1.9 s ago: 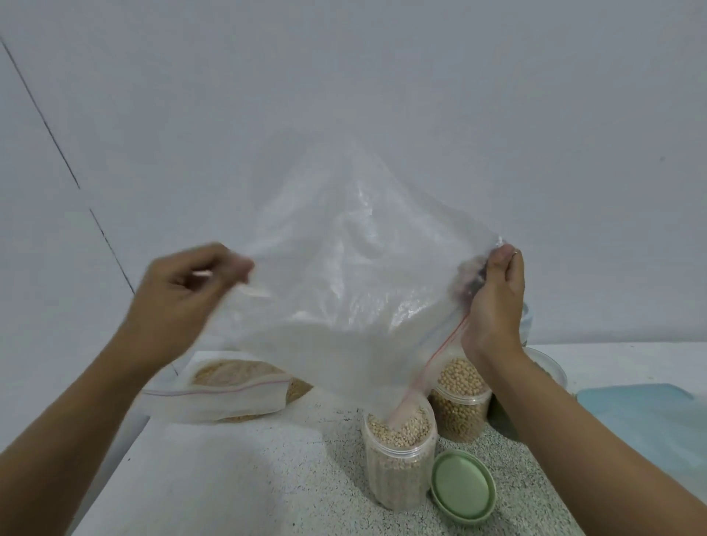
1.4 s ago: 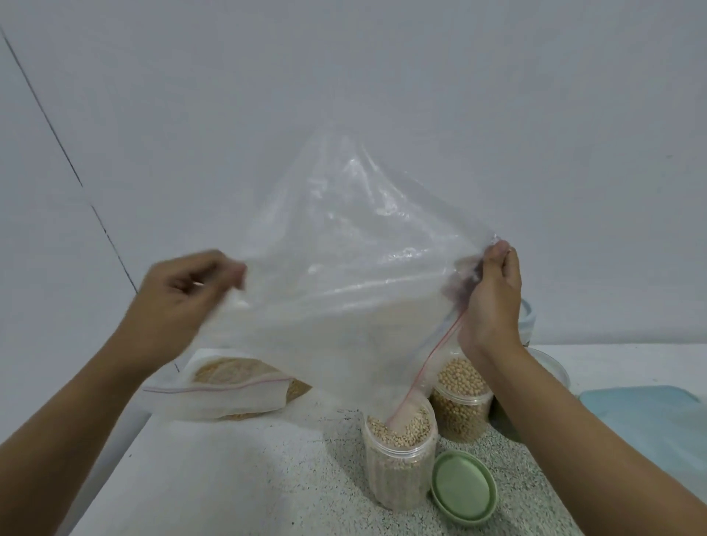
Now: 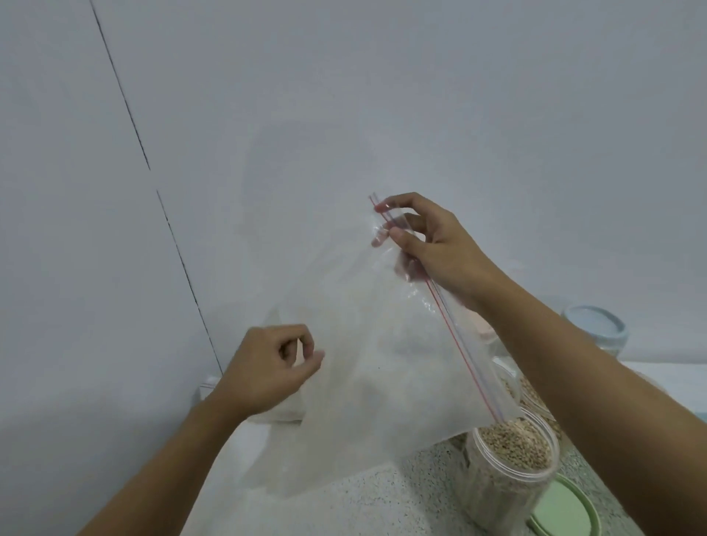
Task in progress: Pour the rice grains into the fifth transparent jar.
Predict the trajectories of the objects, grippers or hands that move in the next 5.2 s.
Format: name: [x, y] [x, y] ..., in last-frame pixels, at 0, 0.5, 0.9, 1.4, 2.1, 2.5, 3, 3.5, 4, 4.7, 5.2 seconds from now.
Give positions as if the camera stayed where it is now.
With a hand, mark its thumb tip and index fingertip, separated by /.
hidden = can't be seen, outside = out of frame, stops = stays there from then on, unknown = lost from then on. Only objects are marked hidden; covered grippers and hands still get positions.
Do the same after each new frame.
empty clear zip bag with red seal: [370, 365] [403, 383] [493, 384] [639, 389] [690, 370] outside outside outside outside outside outside
left hand: [321, 356]/[305, 364] [398, 246]/[380, 269] [464, 225]/[451, 257] [571, 246]/[570, 265] [623, 273]/[627, 280] outside outside outside outside outside outside
right hand: [393, 228]/[381, 214] [419, 259]/[419, 216] [574, 354]/[544, 297] outside/[706, 301] outside outside outside outside outside outside outside

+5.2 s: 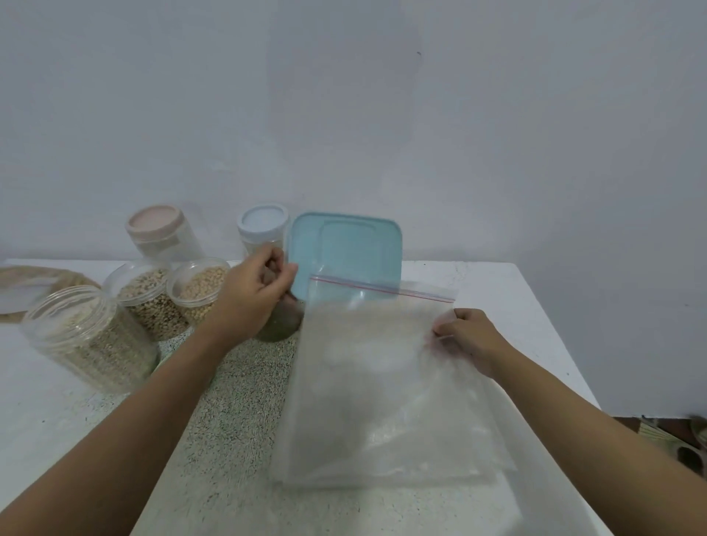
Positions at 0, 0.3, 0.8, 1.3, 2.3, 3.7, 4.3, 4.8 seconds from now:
empty clear zip bag with red seal: [381, 387] [381, 395] [388, 405] [368, 426] stops
rectangular box with blue lid: [345, 256] [315, 199] [371, 335] [365, 338] [266, 324] stops
green screw lid: [178, 373] [178, 373] [178, 373] [178, 373] [175, 376] [57, 315] [53, 317] [46, 315]
tall clear jar of rice grains: [92, 340] [92, 340] [92, 340] [92, 340] [92, 340] [121, 357] stops
left hand: [297, 265]/[286, 276] [262, 220]/[257, 232] [320, 331]/[318, 339] [304, 327]/[300, 351] [57, 290]/[63, 283] [125, 375]/[125, 339] [122, 375]/[121, 337] [122, 373]/[121, 331]
right hand: [441, 336]/[438, 334] [439, 334]/[431, 331] [444, 327]/[448, 328] [393, 299]/[402, 304] [165, 374]/[169, 348] [10, 337]/[19, 296] outside/[29, 294] outside/[1, 302]

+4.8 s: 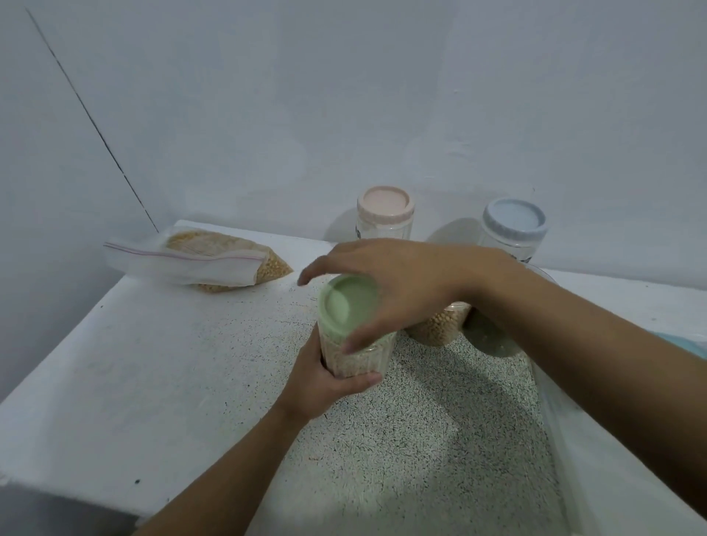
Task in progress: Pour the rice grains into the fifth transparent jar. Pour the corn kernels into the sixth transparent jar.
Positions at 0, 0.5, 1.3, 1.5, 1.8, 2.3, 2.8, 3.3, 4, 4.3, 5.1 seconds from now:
green screw lid: [353, 306] [359, 307] [352, 314] [351, 310] [355, 308] [381, 290] [503, 85] [465, 132] [440, 205] [443, 200] [445, 205]
tall clear jar of rice grains: [357, 348] [357, 349] [355, 354] [355, 353] [356, 354] [368, 359] [475, 169] [452, 186] [441, 244] [443, 239] [437, 238]
pink screw lid: [386, 204] [386, 204] [386, 204] [386, 204] [386, 204] [386, 204] [386, 204] [386, 204] [386, 204] [386, 204] [323, 151]
empty clear jar with label: [383, 229] [383, 229] [383, 229] [383, 229] [383, 229] [383, 229] [383, 229] [383, 229] [383, 229] [383, 229] [306, 219]
left hand: [374, 373]/[351, 321] [375, 378]/[354, 321] [374, 377]/[354, 328] [375, 379]/[353, 320] [379, 388]/[359, 315] [348, 308]/[357, 287] [452, 72]/[485, 110] [441, 117]/[442, 148] [429, 193]/[414, 209] [376, 159]/[387, 165] [274, 131]/[299, 156]
right hand: [336, 345]/[306, 284] [323, 312]/[347, 279] [318, 342]/[317, 283] [314, 329]/[322, 271] [325, 343]/[336, 272] [357, 336]/[381, 266] [466, 119]/[492, 77] [443, 155]/[468, 116] [422, 227]/[432, 191] [410, 209]/[422, 173] [295, 177]/[322, 112]

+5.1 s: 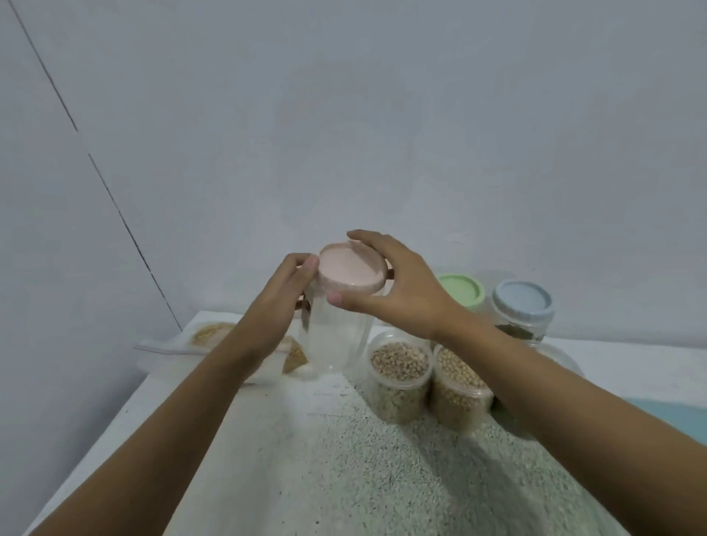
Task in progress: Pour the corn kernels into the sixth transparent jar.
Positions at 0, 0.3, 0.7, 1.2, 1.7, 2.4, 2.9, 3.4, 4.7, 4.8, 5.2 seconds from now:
pink screw lid: [351, 267] [321, 363] [332, 416] [350, 419] [355, 416] [354, 413] [350, 425] [438, 396] [475, 482] stops
empty clear jar with label: [337, 326] [325, 422] [346, 469] [362, 470] [366, 466] [366, 466] [364, 466] [371, 446] [414, 435] stops
left hand: [310, 256]/[329, 270] [292, 408]/[302, 361] [342, 477]/[348, 393] [368, 481]/[370, 413] [378, 483]/[383, 407] [379, 482]/[390, 422] [374, 477]/[381, 412] [383, 479]/[386, 402] [326, 408]/[325, 401] [289, 389]/[286, 391] [184, 346]/[179, 346]
right hand: [330, 295]/[348, 233] [306, 406]/[310, 322] [307, 446]/[322, 376] [315, 440]/[322, 410] [329, 441]/[327, 392] [313, 431]/[322, 380] [335, 458]/[319, 404] [423, 365]/[406, 353] [389, 347]/[385, 356] [351, 346]/[351, 357] [240, 343]/[248, 342]

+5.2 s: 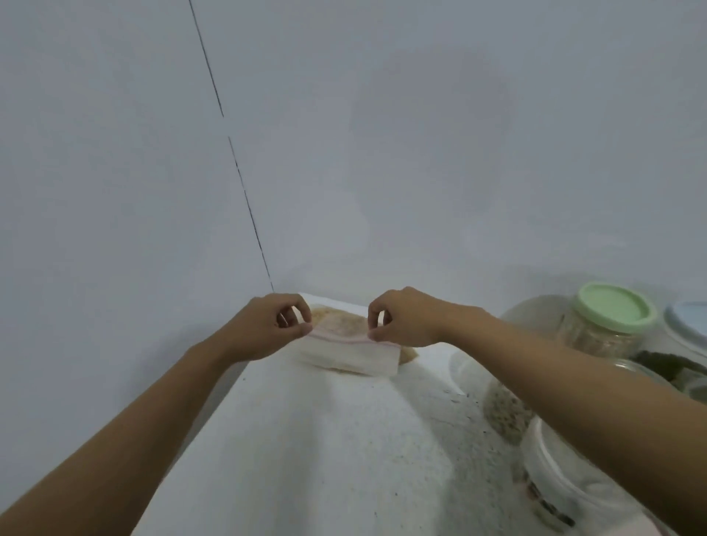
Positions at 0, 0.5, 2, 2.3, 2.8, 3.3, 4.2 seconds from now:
zip bag of corn kernels: [348, 343] [330, 344] [389, 429] [388, 436] [389, 439] [376, 411] [389, 418]
left hand: [312, 327]/[307, 326] [322, 334]/[320, 332] [387, 317]/[393, 340] [388, 330]/[393, 349] [383, 339]/[386, 366] [295, 331]/[279, 351] [372, 328]/[386, 325]
right hand: [368, 331]/[373, 332] [351, 355]/[350, 337] [391, 317]/[388, 321] [397, 337]/[392, 343] [380, 363]/[393, 370] [461, 358]/[439, 356] [396, 313]/[410, 327]

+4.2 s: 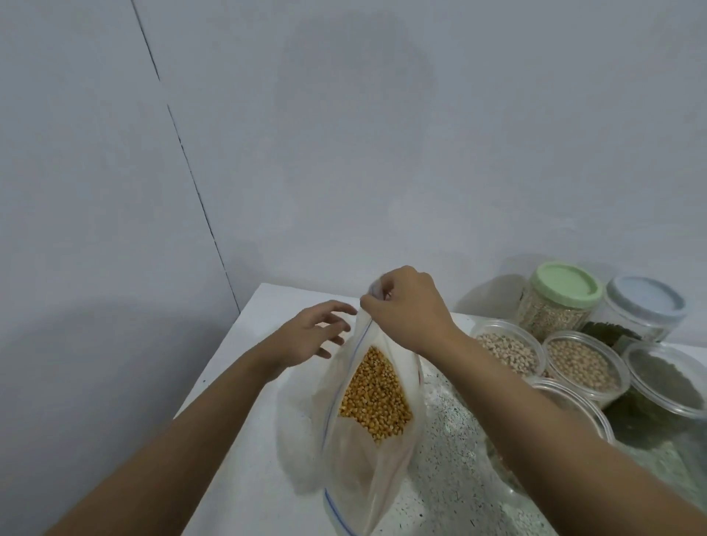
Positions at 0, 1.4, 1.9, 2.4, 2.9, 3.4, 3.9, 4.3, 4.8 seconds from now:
zip bag of corn kernels: [371, 409] [364, 344] [363, 346] [371, 321] [381, 340] [381, 342] [391, 278] [437, 249] [453, 274]
left hand: [346, 318]/[360, 313] [275, 286]/[271, 301] [273, 283]/[289, 292] [282, 250]/[293, 260] [282, 287]/[296, 291] [289, 292]/[306, 300] [287, 196]/[304, 208] [296, 135]/[332, 152] [303, 147]/[332, 150]
right hand: [373, 302]/[390, 316] [389, 231]/[389, 250] [383, 241]/[381, 260] [416, 217]/[408, 231] [419, 244]/[412, 256] [408, 244]/[404, 253] [474, 157]/[464, 165] [568, 77]/[547, 84] [627, 98]/[598, 109]

